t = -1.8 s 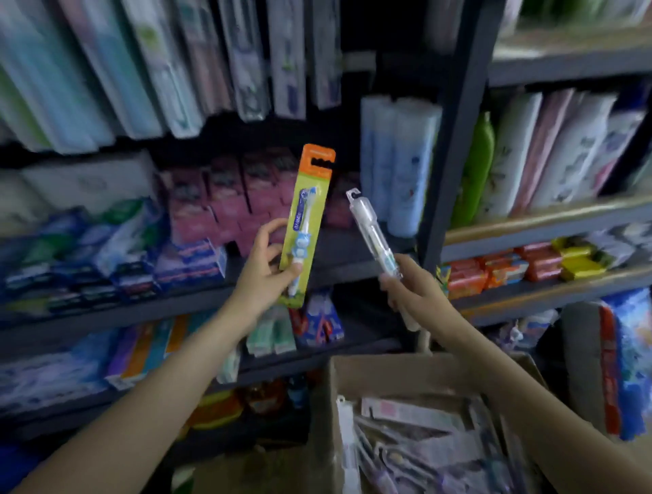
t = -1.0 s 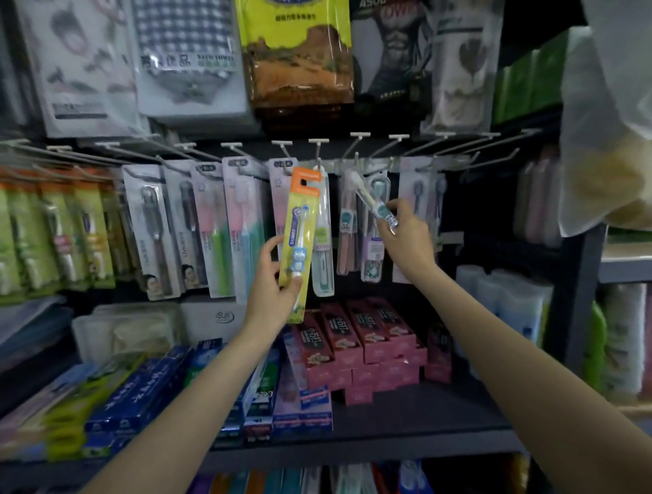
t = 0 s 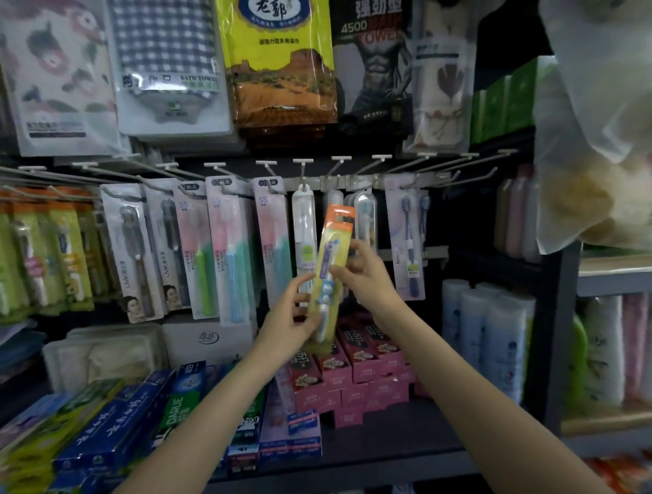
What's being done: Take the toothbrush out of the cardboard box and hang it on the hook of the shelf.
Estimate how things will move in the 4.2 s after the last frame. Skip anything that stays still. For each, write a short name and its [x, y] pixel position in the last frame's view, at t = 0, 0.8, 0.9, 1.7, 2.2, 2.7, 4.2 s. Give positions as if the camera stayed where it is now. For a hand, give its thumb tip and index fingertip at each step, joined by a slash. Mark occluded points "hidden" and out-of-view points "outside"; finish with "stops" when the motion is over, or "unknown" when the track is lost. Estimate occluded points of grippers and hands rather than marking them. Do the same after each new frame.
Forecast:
yellow and orange toothbrush pack: [330, 277] [68, 281] [59, 278] [17, 258] stops
left hand: [325, 308]/[320, 274] outside outside outside outside/[258, 473] outside/[233, 451] outside
right hand: [330, 265]/[335, 247] [31, 264]/[46, 249] [19, 253]/[36, 242] [29, 267]/[66, 253] [402, 486]/[389, 470] outside outside

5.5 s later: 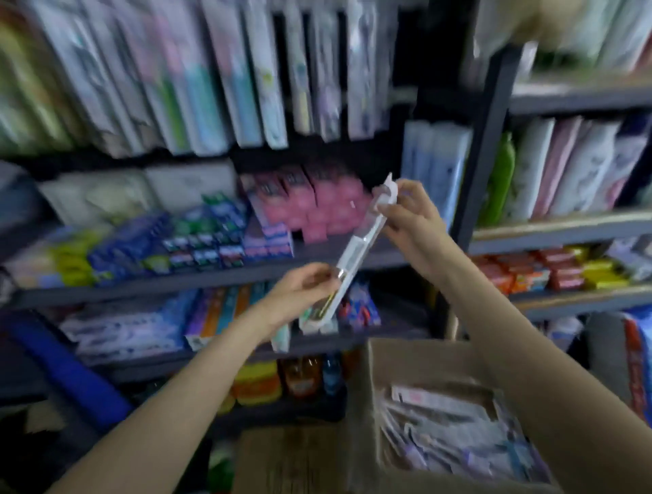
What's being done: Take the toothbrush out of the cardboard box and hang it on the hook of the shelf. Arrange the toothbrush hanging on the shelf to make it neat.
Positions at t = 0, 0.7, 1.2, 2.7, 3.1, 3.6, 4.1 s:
green and blue Darlie toothpaste box: hidden hidden hidden outside outside [177, 440] [267, 304]
white toothbrush case with green label: [354, 253] [268, 91] [281, 71] hidden hidden hidden hidden
left hand: [336, 287]/[340, 277] [191, 149]/[191, 134] [207, 146]/[210, 133] outside outside outside [182, 370]/[178, 355]
right hand: [374, 210]/[387, 193] [267, 75]/[273, 48] [275, 50]/[280, 34] outside outside [174, 488]/[182, 458] [249, 317]/[276, 306]

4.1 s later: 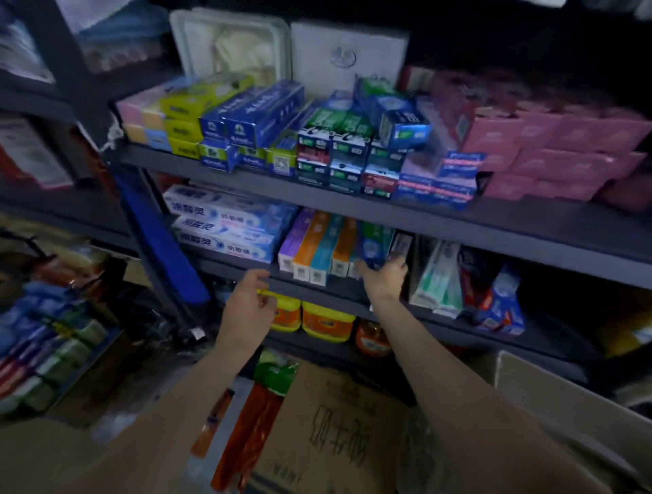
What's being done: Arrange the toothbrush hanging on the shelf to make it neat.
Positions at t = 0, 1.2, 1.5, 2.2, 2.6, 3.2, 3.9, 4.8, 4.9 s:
green and blue Darlie toothpaste box: [375, 244] [359, 246] stops
slim white toothbrush tube with teal label: hidden hidden hidden [627, 477] [571, 429] [596, 362] outside outside outside
left hand: [270, 295]/[268, 274] [494, 422]/[499, 398] [497, 420]/[503, 389] [588, 467]/[595, 445] [556, 429]/[537, 412] [580, 379]/[570, 353] outside outside outside
right hand: [357, 257]/[391, 254] [502, 480]/[505, 442] outside/[540, 455] outside/[641, 472] outside/[541, 486] outside outside outside outside

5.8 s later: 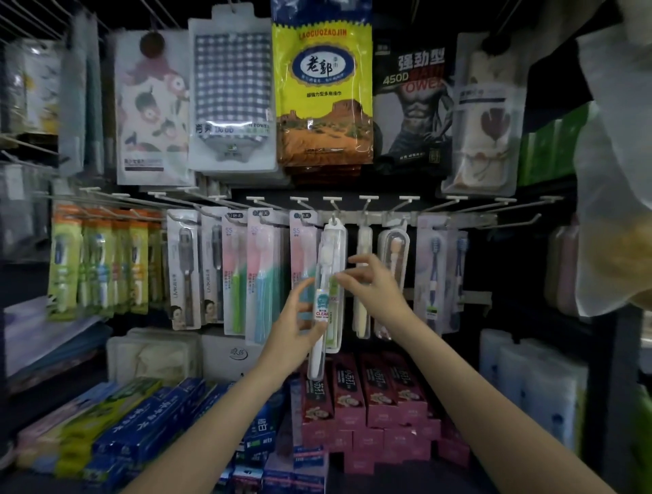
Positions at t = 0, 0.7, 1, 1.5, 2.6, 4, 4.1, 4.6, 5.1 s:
slim white toothbrush tube with teal label: [322, 304] [382, 284] [384, 279] [384, 283] hidden hidden hidden hidden [361, 276]
pastel card pack with green toothbrush: outside outside outside outside outside outside outside outside [430, 420]
pastel card pack with dark toothbrush: outside outside outside outside outside outside outside outside [515, 425]
left hand: [330, 316]/[316, 275] [325, 335]/[334, 307] [321, 329]/[330, 303] [322, 326]/[335, 300] outside outside outside outside [420, 425]/[420, 416]
right hand: [333, 273]/[344, 259] [369, 251]/[367, 240] [374, 243]/[372, 230] [378, 251]/[377, 241] outside outside outside outside [553, 445]/[539, 417]

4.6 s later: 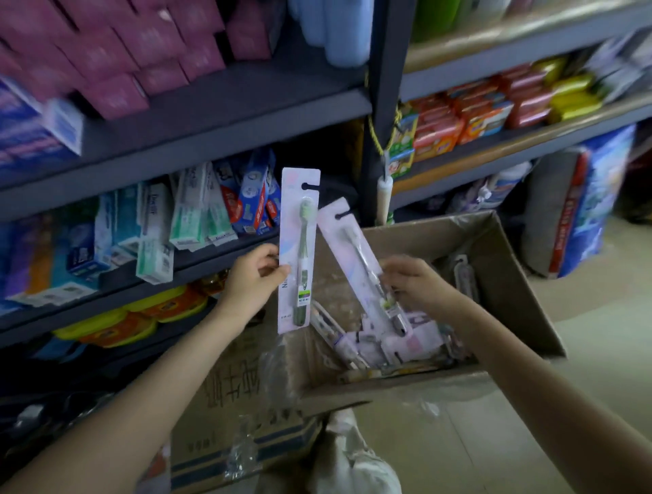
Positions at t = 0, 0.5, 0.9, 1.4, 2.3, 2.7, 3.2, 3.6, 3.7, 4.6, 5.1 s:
pastel card pack with dark toothbrush: [363, 269] outside outside outside outside stops
clear toothbrush case with purple label: [336, 336] hidden hidden hidden hidden hidden hidden hidden hidden [326, 325] [403, 285]
left hand: [291, 263]/[292, 254] outside outside outside outside outside outside outside outside [288, 308]/[293, 282] [349, 247]/[320, 227]
right hand: [381, 280]/[375, 284] outside unknown

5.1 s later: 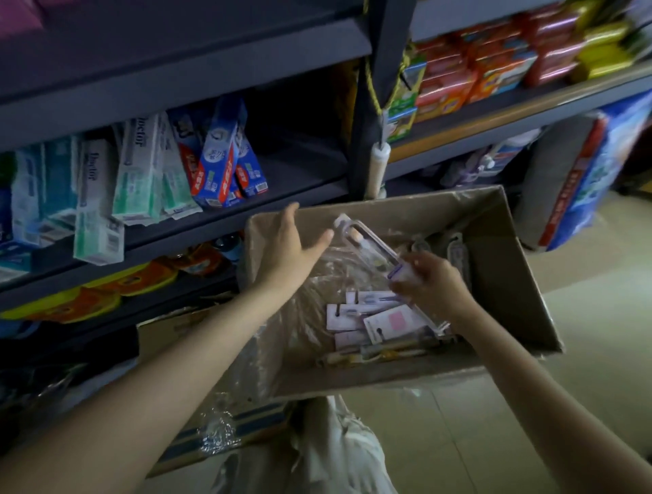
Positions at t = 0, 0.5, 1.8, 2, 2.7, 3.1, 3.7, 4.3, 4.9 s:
clear toothbrush case with purple label: [392, 273] [323, 261] hidden hidden hidden hidden hidden hidden hidden
clear toothbrush case with lilac band: [458, 263] [458, 263] hidden hidden hidden hidden hidden hidden [459, 279]
left hand: [331, 227]/[297, 200] [333, 252]/[326, 232] unknown
right hand: [387, 282]/[395, 257] [405, 283]/[424, 258] unknown

